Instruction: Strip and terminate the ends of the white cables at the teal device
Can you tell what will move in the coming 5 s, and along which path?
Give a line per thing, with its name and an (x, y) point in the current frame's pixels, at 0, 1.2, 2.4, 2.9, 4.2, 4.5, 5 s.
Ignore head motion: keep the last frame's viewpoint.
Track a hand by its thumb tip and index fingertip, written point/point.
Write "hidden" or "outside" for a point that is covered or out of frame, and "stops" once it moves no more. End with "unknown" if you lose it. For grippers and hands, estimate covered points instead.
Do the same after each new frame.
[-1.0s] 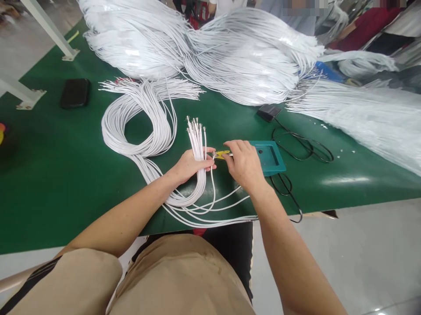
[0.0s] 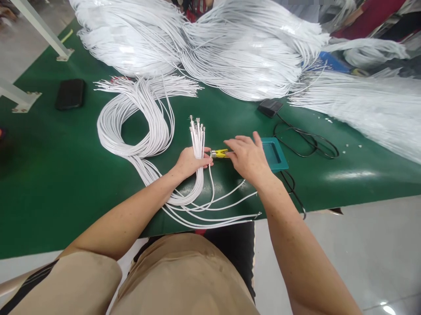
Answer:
single white cable: hidden (211, 156) (211, 182) stops
left hand: (212, 161)/(211, 151) (217, 168)/(217, 158) (217, 165)/(203, 161) (216, 165)/(204, 161) (217, 165)/(220, 153) (214, 162)/(213, 151) (213, 159)/(210, 149)
right hand: (232, 150)/(227, 143) (224, 156)/(222, 162) (218, 150)/(222, 161) (220, 148)/(218, 159) (217, 157)/(216, 158) (221, 155)/(218, 156) (230, 153)/(226, 152)

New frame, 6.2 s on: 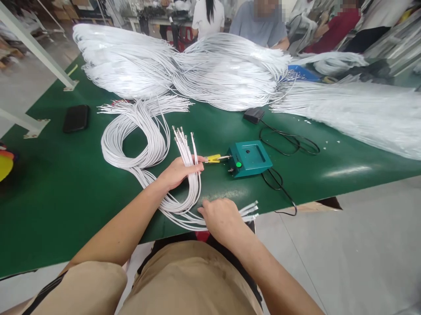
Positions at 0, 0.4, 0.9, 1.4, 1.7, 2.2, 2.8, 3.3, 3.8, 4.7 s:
single white cable: hidden (201, 170) (203, 182) stops
left hand: (204, 166)/(204, 160) (201, 158)/(201, 154) (206, 168)/(196, 163) (205, 165)/(196, 164) (206, 166)/(195, 163) (206, 167)/(198, 164) (206, 169)/(211, 159) (204, 167)/(206, 157) (205, 164)/(202, 154) (205, 166)/(202, 157)
right hand: (202, 204)/(206, 210) (200, 177)/(202, 188) (201, 155)/(204, 160) (202, 155)/(201, 160) (207, 153)/(208, 161) (208, 151)/(205, 159) (210, 160)/(209, 163) (209, 159)/(207, 166) (219, 158)/(216, 159) (232, 148)/(235, 137)

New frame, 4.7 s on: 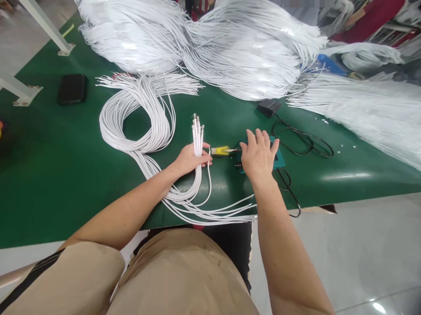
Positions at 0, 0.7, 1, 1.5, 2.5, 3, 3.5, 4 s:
single white cable: hidden hidden hidden (214, 172) (214, 181) stops
left hand: (212, 159)/(210, 148) (217, 162)/(216, 157) (216, 165)/(217, 155) (216, 159)/(208, 155) (218, 165)/(206, 157) (218, 164)/(208, 157) (218, 164)/(217, 163) (217, 163)/(217, 164)
right hand: (245, 143)/(249, 131) (209, 197)/(207, 203) (214, 184)/(214, 193) (214, 152)/(215, 158) (222, 145)/(220, 156) (222, 148)/(219, 158) (223, 158)/(223, 163) (223, 153)/(217, 156)

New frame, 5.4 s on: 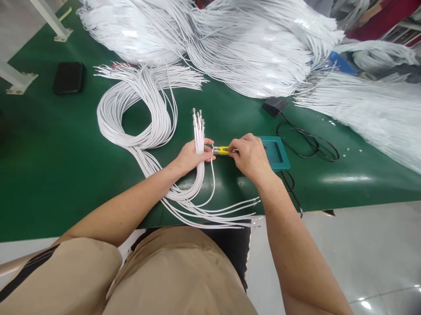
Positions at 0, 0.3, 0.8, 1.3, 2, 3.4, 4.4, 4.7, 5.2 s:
left hand: (214, 155)/(213, 144) (213, 158)/(212, 146) (212, 157)/(210, 146) (214, 155)/(213, 148) (217, 161)/(215, 155) (219, 162)/(211, 158) (218, 163)/(222, 145) (214, 159)/(218, 144) (213, 156)/(214, 142)
right hand: (233, 151)/(230, 152) (234, 149)/(230, 151) (246, 143)/(250, 131) (207, 199)/(208, 205) (213, 151)/(218, 155) (226, 153)/(224, 155) (224, 153)/(217, 157) (222, 150)/(219, 150) (231, 152)/(228, 152)

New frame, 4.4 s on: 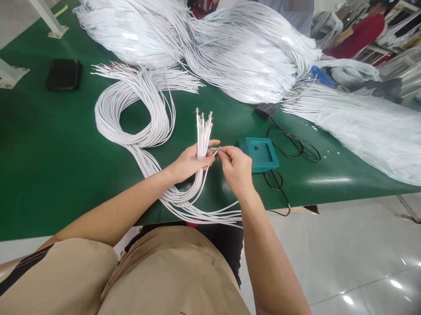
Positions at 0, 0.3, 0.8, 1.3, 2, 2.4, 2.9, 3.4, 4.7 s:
single white cable: (206, 173) (205, 172) (205, 171) (204, 172) (212, 165) hidden hidden hidden hidden
single white cable: hidden hidden hidden hidden hidden (210, 148) (207, 163) (207, 173) (207, 175)
left hand: (215, 160)/(219, 144) (212, 157)/(215, 143) (210, 155)/(211, 142) (210, 158)/(210, 147) (213, 157)/(213, 152) (214, 156)/(214, 150) (212, 153)/(212, 143) (216, 160)/(206, 155) (216, 161)/(217, 148)
right hand: (221, 151)/(215, 155) (219, 149)/(215, 149) (227, 151)/(224, 152) (231, 146)/(231, 140) (200, 182)/(202, 186) (210, 163)/(209, 170) (207, 168)/(207, 175) (218, 149)/(216, 153) (222, 151)/(218, 152)

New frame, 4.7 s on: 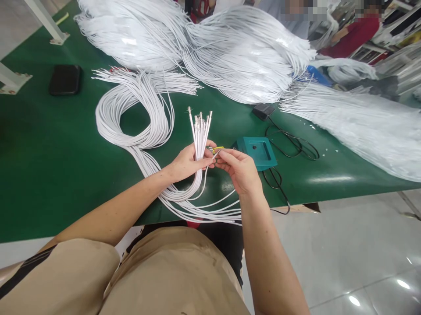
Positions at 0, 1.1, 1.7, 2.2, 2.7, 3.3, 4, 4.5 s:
bundle of white cables: (199, 149) (198, 146) (199, 147) (194, 146) (198, 148) (191, 143) (196, 147) (198, 148)
single white cable: hidden hidden hidden hidden (209, 139) (206, 167) (207, 176) (208, 176)
left hand: (214, 160)/(215, 148) (211, 155)/(210, 144) (210, 157)/(208, 146) (208, 156)/(206, 144) (211, 160)/(212, 151) (209, 154)/(198, 150) (214, 160)/(203, 154) (214, 162)/(203, 156)
right hand: (220, 150)/(216, 151) (225, 148)/(223, 149) (227, 148)/(224, 149) (234, 144)/(235, 137) (211, 172)/(212, 179) (210, 156)/(210, 165) (217, 147)/(215, 153) (219, 143)/(222, 159)

